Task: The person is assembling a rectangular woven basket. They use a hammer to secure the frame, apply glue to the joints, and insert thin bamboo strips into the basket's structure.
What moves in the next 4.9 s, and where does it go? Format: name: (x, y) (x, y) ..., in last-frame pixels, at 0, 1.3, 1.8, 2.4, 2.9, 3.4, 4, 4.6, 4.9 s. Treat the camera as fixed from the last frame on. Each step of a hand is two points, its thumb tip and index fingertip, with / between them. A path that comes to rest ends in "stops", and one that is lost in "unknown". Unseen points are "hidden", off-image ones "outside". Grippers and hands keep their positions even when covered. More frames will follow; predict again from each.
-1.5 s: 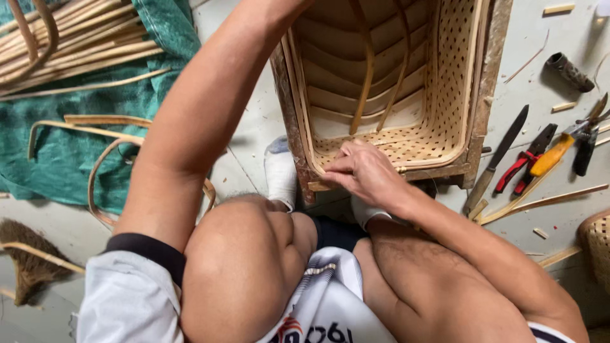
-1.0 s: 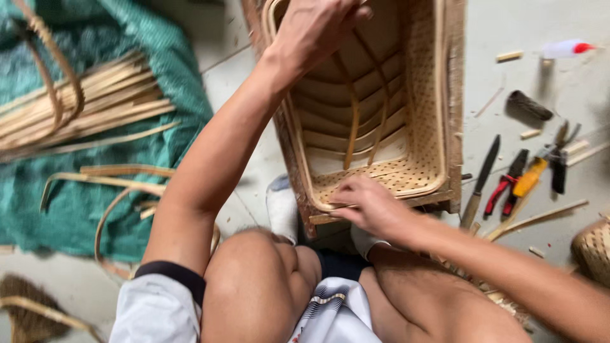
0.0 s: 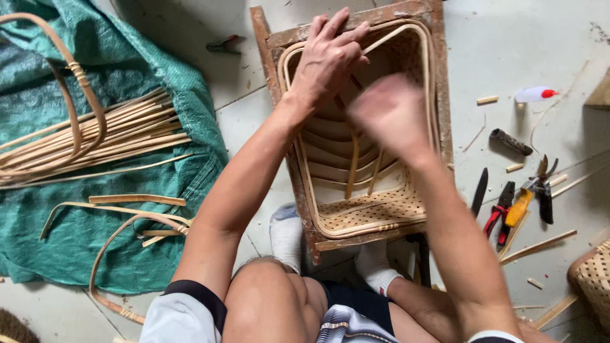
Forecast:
pruning shears with yellow and black handles: (534, 191) (534, 191) (534, 191) (514, 178) (524, 153) (404, 99) (399, 94) (526, 198) (547, 207)
bent bamboo rim strip: (372, 228) (379, 232) (392, 229) (371, 223) (412, 232) (412, 228) (408, 221) (405, 220) (409, 226)
left hand: (364, 60)/(351, 57) (360, 62)/(352, 57) (341, 75)/(342, 65) (319, 53)/(329, 45) (366, 54)/(378, 44) (377, 55)/(388, 41) (370, 54)/(385, 37) (367, 64)/(368, 60) (372, 63)/(370, 48)
right hand: (366, 98)/(374, 90) (374, 43)/(366, 46) (367, 62)/(364, 82) (496, 176)/(521, 173) (488, 164)/(486, 139) (382, 117)/(387, 87) (385, 104)/(389, 95) (505, 190)/(541, 200) (522, 139)/(518, 134)

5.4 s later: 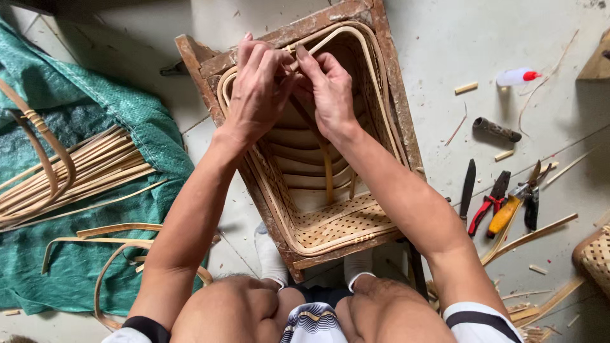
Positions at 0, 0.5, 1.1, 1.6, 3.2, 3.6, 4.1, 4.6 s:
bent bamboo rim strip: (353, 239) (354, 231) (355, 233) (353, 234) (347, 244) (347, 241) (335, 239) (346, 243)
left hand: (296, 75)/(289, 59) (299, 77)/(305, 63) (302, 75)/(303, 63) (306, 76)/(294, 70) unknown
right hand: (301, 57)/(305, 67) (313, 51)/(321, 52) (312, 51)/(320, 55) (335, 63)/(351, 42) (362, 260)/(345, 229) (342, 49)/(344, 18) (254, 170)/(254, 155) (260, 168)/(249, 158)

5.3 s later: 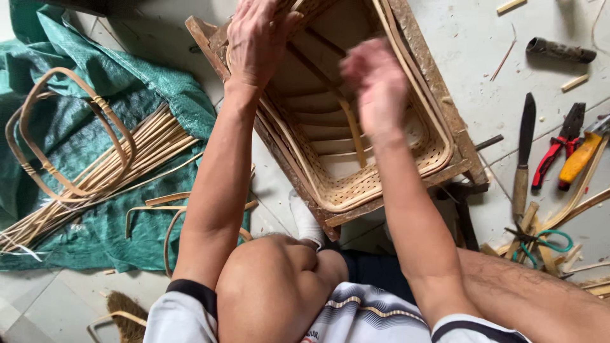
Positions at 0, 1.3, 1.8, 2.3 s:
dark-handled hammer: (464, 214) (464, 214) (464, 214) (517, 186)
bent bamboo rim strip: (372, 194) (378, 178) (373, 180) (369, 181)
left hand: (294, 11)/outside (281, 8)/outside unknown

